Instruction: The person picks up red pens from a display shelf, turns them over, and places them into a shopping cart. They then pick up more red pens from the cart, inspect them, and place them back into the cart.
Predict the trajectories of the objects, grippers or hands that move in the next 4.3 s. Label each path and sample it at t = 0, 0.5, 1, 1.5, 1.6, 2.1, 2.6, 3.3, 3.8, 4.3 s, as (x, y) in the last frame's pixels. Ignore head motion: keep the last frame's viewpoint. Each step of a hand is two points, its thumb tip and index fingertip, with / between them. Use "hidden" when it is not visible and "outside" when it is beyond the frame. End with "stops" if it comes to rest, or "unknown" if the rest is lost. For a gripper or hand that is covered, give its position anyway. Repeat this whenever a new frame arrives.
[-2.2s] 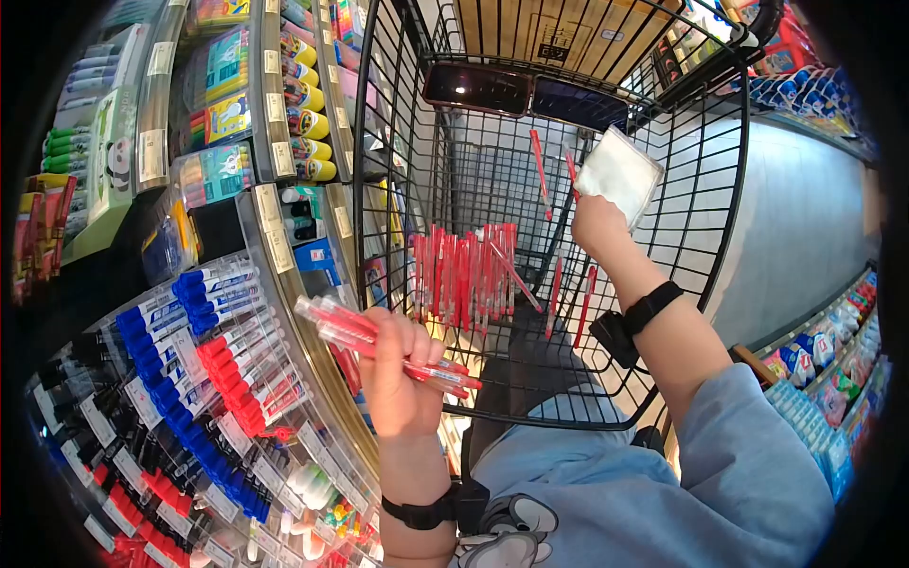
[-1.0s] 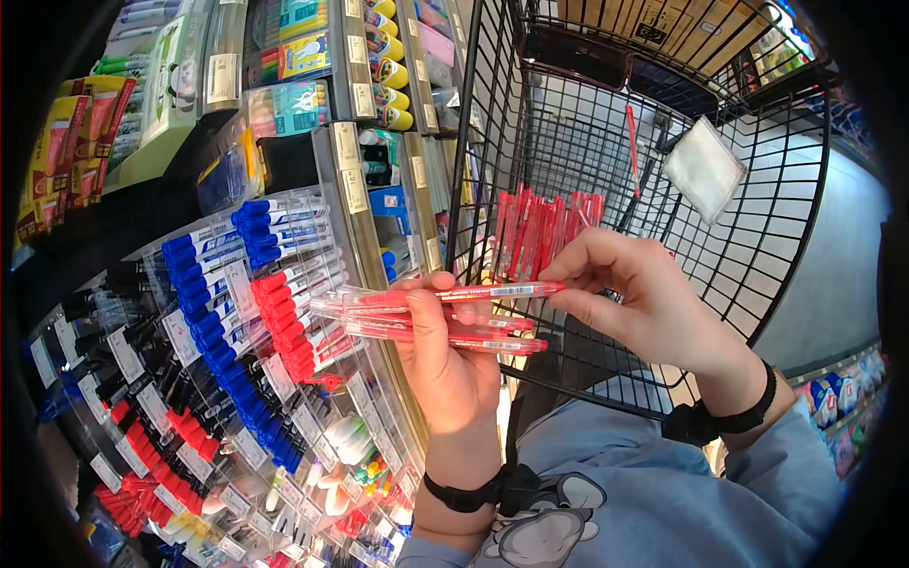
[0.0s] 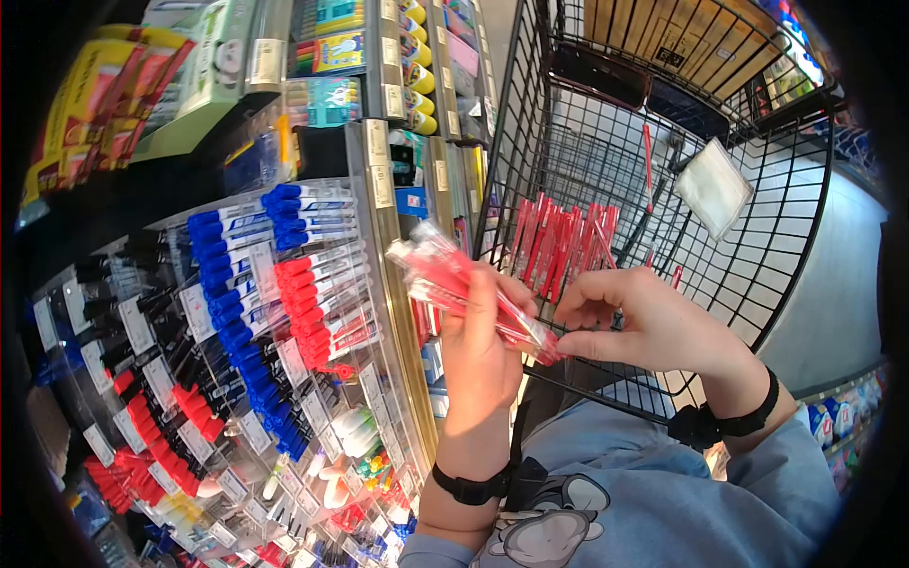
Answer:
bunch of red pens: (469, 291) (409, 535) outside outside outside outside outside outside outside hidden
left hand: (467, 275)/(497, 277) (433, 518)/(469, 488) outside outside outside outside outside outside outside (444, 532)/(442, 519)
right hand: (575, 332)/(568, 314) (385, 488)/(362, 455) outside/(280, 554) outside outside outside outside outside outside (779, 401)/(777, 375)

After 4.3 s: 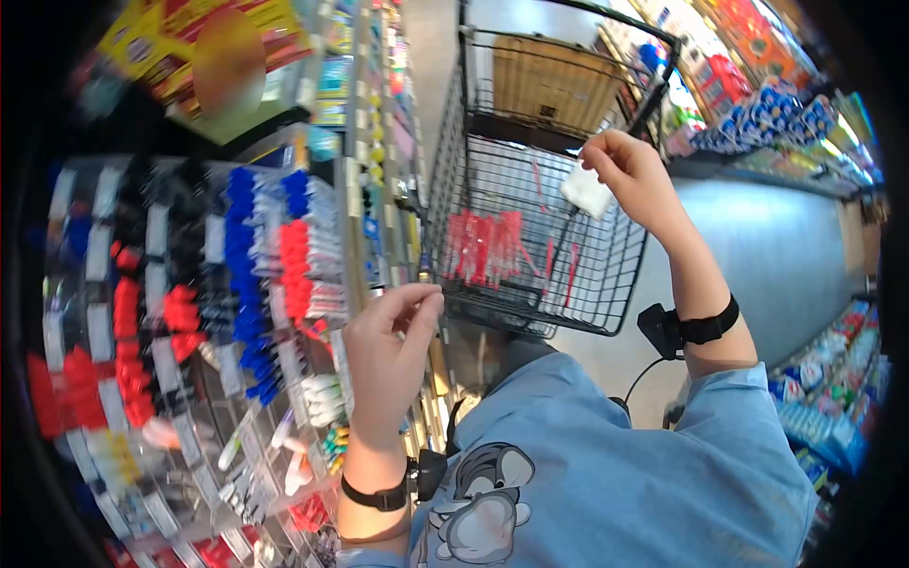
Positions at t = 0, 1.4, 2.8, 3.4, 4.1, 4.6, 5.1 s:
red pen with clear cap: hidden (503, 236) (455, 248) stops
left hand: (434, 301)/(431, 294) (511, 249)/(507, 250) (471, 254)/(471, 253) stops
right hand: (589, 154)/(589, 156) (500, 217)/(509, 227) (528, 263)/(505, 245) (505, 239)/(481, 225) (491, 253)/(469, 228) (518, 214)/(508, 202) (541, 191)/(548, 188)

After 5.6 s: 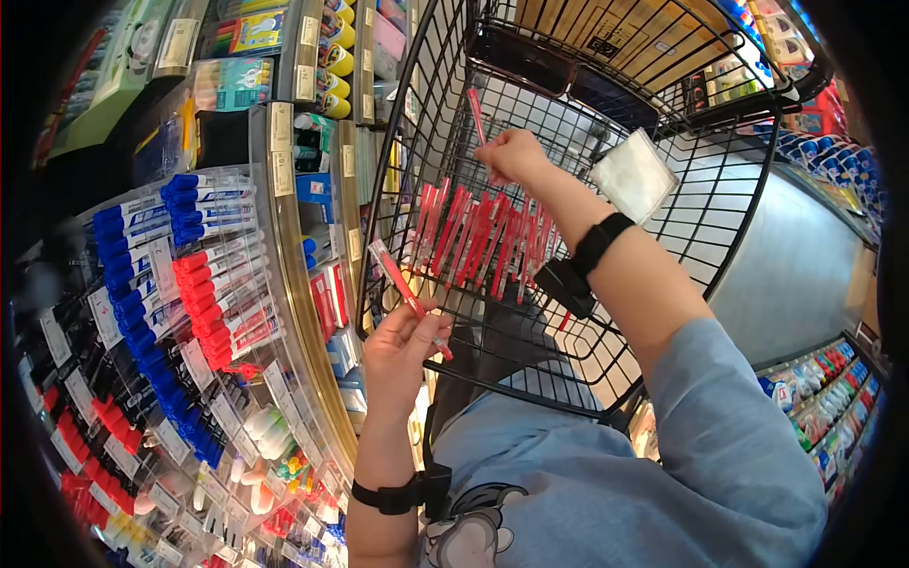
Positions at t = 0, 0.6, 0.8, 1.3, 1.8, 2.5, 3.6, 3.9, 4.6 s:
red pen with clear cap: (409, 297) (410, 299) (416, 298) (429, 338) (314, 500) outside outside outside hidden
left hand: (431, 317)/(433, 302) (431, 318)/(433, 304) (431, 323)/(435, 302) (446, 365)/(450, 331) (338, 506)/(330, 468) outside outside outside outside
right hand: (475, 153)/(486, 158) (476, 155)/(489, 163) (428, 198)/(429, 209) (407, 268)/(408, 266) (262, 491)/(273, 476) outside outside outside outside

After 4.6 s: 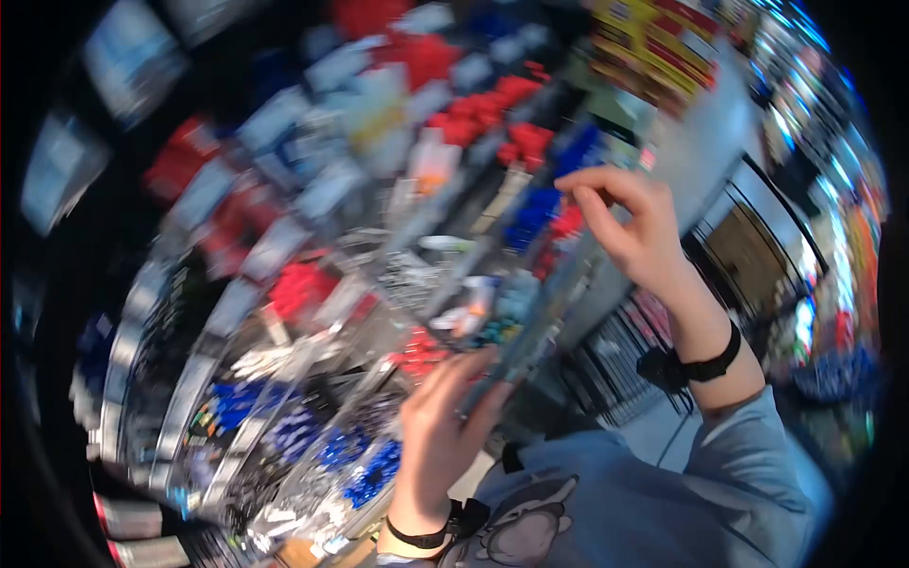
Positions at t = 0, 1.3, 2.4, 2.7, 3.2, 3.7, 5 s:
red gel pen: hidden (700, 308) (706, 296) (718, 287) stops
red gel pen: hidden hidden hidden hidden (663, 310) (663, 304) (696, 300)
left hand: (502, 387)/(489, 354) (673, 312)/(671, 309) (674, 303)/(673, 301) (674, 303)/(672, 301) (678, 312)/(673, 306) (662, 320)/(657, 316) (680, 304)/(673, 301)
right hand: (580, 193)/(567, 184) (687, 315)/(687, 318) (705, 284)/(709, 292) (687, 291)/(689, 294) (674, 307)/(676, 308) (667, 313)/(678, 306) (696, 293)/(704, 299)

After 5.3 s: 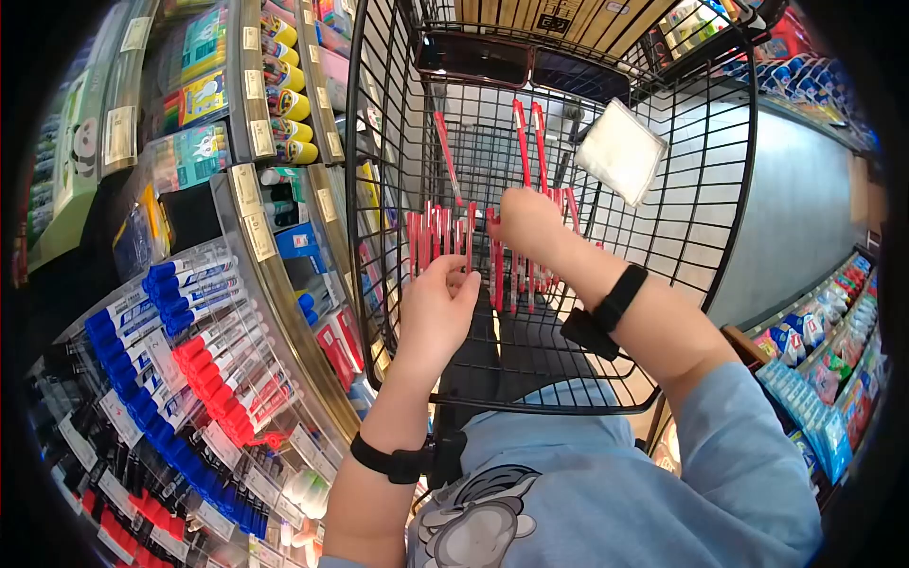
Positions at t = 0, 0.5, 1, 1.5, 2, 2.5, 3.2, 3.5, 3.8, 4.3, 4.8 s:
red gel pen: (496, 256) (534, 174) (571, 160) stops
red gel pen: (592, 285) (592, 285) (592, 285) (610, 285) (555, 159) stops
red pen with barcode label: (574, 213) (574, 213) (574, 213) (574, 213) (574, 213) (587, 219) (418, 347) (416, 369) (426, 375) (437, 379) (424, 383)
left hand: (476, 275)/(464, 262) (476, 282)/(462, 266) (474, 292)/(461, 273) (487, 300)/(474, 278) (480, 316)/(468, 294) (502, 308)/(489, 286) (307, 357)/(318, 330) (312, 382)/(315, 351) (328, 396)/(327, 362) (336, 399)/(333, 367) (328, 403)/(329, 373)
right hand: (500, 228)/(511, 219) (518, 155)/(535, 163) (577, 124)/(594, 129) (600, 246)/(603, 246) (536, 112)/(557, 115) (582, 218)/(588, 215) (522, 342)/(509, 313) (526, 340)/(516, 312) (532, 346)/(528, 325) (544, 341)/(540, 323) (535, 341)/(531, 324)

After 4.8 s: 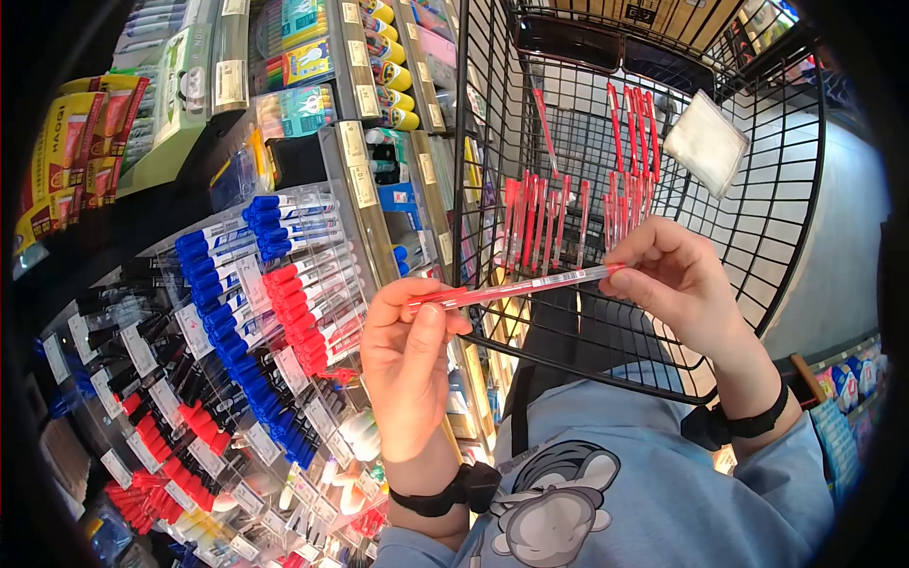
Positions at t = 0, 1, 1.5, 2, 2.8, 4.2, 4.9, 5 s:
red pen with barcode label: (517, 287) (491, 300) (506, 303) (516, 303) outside outside outside outside

